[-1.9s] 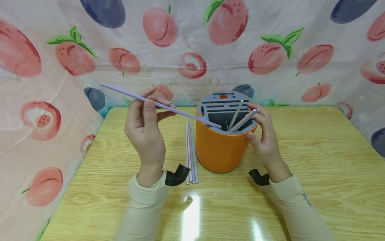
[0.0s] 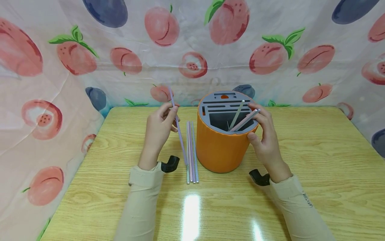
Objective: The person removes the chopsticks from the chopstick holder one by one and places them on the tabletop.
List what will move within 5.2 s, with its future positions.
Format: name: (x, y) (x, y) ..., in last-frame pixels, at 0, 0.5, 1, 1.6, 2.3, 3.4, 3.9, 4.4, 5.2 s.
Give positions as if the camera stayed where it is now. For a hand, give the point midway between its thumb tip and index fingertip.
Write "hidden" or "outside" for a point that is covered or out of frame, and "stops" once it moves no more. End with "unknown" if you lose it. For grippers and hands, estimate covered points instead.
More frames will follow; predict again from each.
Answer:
purple chopstick: (179, 127) (179, 134) (182, 144) (184, 148) (187, 152) stops
left hand: (180, 107) (181, 116) (183, 120) (186, 130) (188, 136) (201, 108) (219, 118) (235, 130) (237, 133)

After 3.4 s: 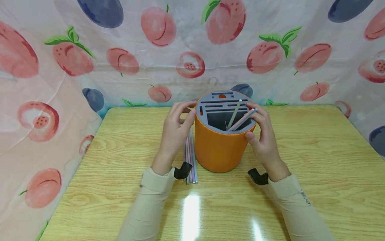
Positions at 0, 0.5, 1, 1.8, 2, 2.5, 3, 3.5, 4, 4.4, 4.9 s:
pink chopstick: (241, 120) (241, 120) (241, 120) (237, 120) (236, 119) (223, 110) (195, 108) (164, 105) (133, 109) (157, 107) (173, 112)
left hand: (198, 108) (216, 117) (233, 129) (234, 132) (233, 131) (224, 123) (204, 112) (169, 99) (136, 101) (159, 96) (176, 101)

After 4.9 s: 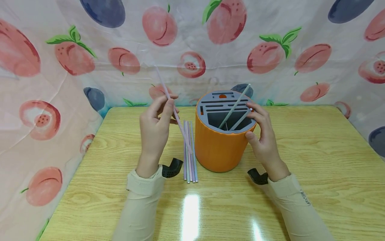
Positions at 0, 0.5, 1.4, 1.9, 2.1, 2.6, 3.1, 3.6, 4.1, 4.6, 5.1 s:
pink chopstick: (174, 110) (176, 121) (175, 131) (179, 144) (180, 149) (183, 152) stops
left hand: (177, 100) (178, 102) (175, 112) (178, 120) (181, 126) (186, 132) (187, 130) (193, 113) (200, 107) (217, 116) (227, 119)

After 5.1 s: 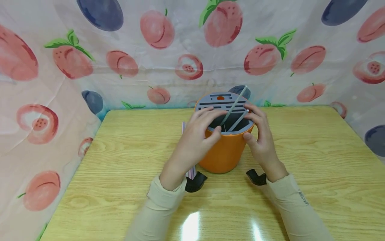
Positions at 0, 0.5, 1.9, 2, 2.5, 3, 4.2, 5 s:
blue chopstick: (238, 121) (238, 121) (202, 107) (197, 107) (153, 102) (166, 105) (176, 137) (174, 142)
left hand: (225, 120) (226, 119) (210, 112) (205, 110) (161, 99) (170, 98) (176, 115) (176, 119)

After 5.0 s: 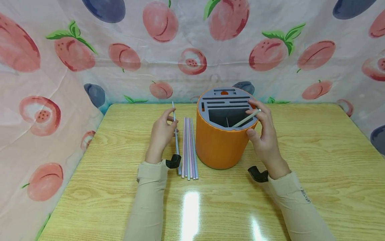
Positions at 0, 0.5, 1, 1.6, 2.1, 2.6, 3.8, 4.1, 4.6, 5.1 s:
blue chopstick: (176, 138) (180, 147) stops
green chopstick: (245, 119) (245, 119) (245, 119) (245, 119) (245, 119) (245, 119) (217, 110) (189, 103) (147, 95) (145, 99)
left hand: (178, 114) (182, 124) (184, 127) (194, 112) (208, 107) (225, 116) (222, 118) (195, 102) (140, 88) (139, 86)

